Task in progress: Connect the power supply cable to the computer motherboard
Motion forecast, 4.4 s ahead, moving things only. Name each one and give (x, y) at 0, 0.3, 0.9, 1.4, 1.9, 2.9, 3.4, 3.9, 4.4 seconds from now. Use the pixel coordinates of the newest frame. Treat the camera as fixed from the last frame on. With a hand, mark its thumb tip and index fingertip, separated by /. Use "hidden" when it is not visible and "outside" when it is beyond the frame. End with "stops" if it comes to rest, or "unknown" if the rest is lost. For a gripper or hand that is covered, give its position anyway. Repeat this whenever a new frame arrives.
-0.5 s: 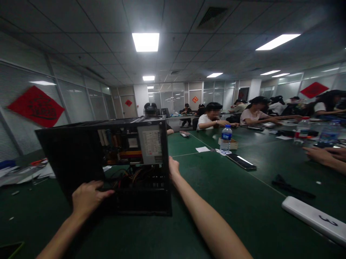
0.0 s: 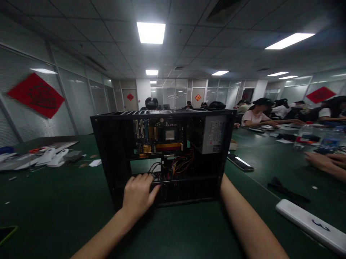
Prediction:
multicolored power cable bundle with black connector: (178, 165) (178, 165) (176, 166) (169, 163) (173, 159) (169, 158) (171, 160) (170, 160) (175, 162)
left hand: (158, 183)/(152, 183) (158, 184)/(154, 181) (161, 173)/(166, 169) (163, 155)/(165, 154) (166, 158)/(170, 142) (169, 171)/(174, 148) (172, 173)/(172, 152) (171, 173)/(170, 153) (171, 170)/(169, 151)

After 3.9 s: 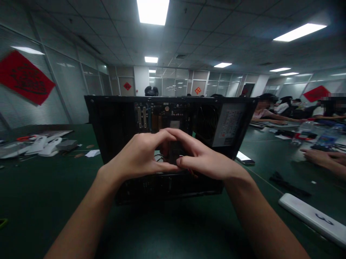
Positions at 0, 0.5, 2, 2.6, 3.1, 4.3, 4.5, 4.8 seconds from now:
multicolored power cable bundle with black connector: (176, 153) (181, 155) (179, 152) (183, 152) (181, 152) (180, 153) (181, 152) (179, 148)
left hand: (176, 168)/(175, 144) (176, 165)/(175, 141) (172, 161)/(179, 143) (181, 164)/(183, 144) (178, 164)/(176, 144) (182, 167)/(175, 145) (181, 165)/(175, 144) (175, 161)/(172, 143)
right hand: (176, 162)/(158, 129) (186, 153)/(172, 124) (175, 162)/(159, 130) (180, 164)/(160, 133) (178, 160)/(161, 134) (178, 156)/(165, 142) (180, 156)/(167, 140) (178, 159)/(164, 139)

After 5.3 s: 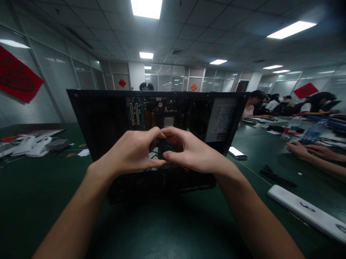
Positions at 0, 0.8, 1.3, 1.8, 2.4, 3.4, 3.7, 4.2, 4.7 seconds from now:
multicolored power cable bundle with black connector: (166, 147) (175, 150) (171, 148) (167, 152) stops
left hand: (163, 159)/(163, 142) (163, 144)/(168, 128) (160, 135)/(157, 129) (166, 144)/(165, 144) (166, 147)/(166, 146) (163, 145)/(162, 147) stops
right hand: (166, 156)/(151, 138) (163, 141)/(160, 126) (175, 135)/(163, 124) (174, 143)/(170, 142) (176, 146)/(172, 147) (176, 145)/(172, 145) (172, 144)/(170, 143) (171, 146)/(171, 145) (171, 147)/(171, 146)

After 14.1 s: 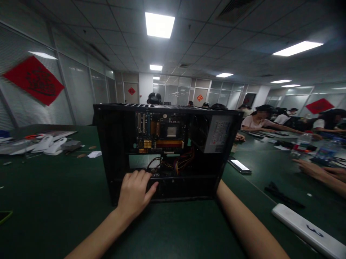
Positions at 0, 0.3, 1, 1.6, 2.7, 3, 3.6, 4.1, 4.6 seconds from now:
multicolored power cable bundle with black connector: (181, 163) (181, 163) (174, 166) (171, 165) (162, 177) (161, 172) (160, 169) (161, 173) (165, 166)
left hand: (155, 182)/(151, 178) (155, 182)/(150, 178) (153, 182)/(151, 177) (153, 182)/(152, 177) (157, 183)/(150, 168) (154, 180)/(150, 169) (157, 179)/(153, 168) (154, 181)/(155, 176) (161, 174)/(162, 172)

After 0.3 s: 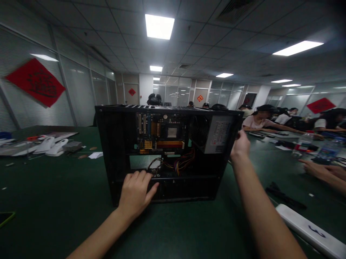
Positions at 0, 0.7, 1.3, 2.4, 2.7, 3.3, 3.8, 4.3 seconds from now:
multicolored power cable bundle with black connector: (182, 163) (175, 166) (172, 165) (163, 177) (162, 172) (161, 169) (162, 173) (166, 166)
left hand: (155, 182)/(151, 178) (154, 182)/(152, 177) (154, 182)/(153, 177) (158, 183)/(151, 168) (154, 180)/(151, 169) (157, 179)/(153, 168) (155, 181)/(156, 176) (162, 174)/(163, 172)
right hand: (243, 119)/(233, 123) (172, 169)/(177, 172) (172, 169)/(174, 175) (171, 192)/(170, 181) (161, 188)/(166, 180) (162, 171)/(157, 173) (158, 181)/(161, 178) (164, 164)/(167, 167)

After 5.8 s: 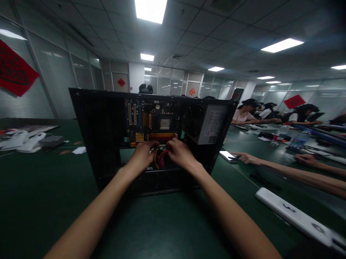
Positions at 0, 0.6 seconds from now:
left hand: (156, 149)/(162, 146) (162, 153)/(168, 149)

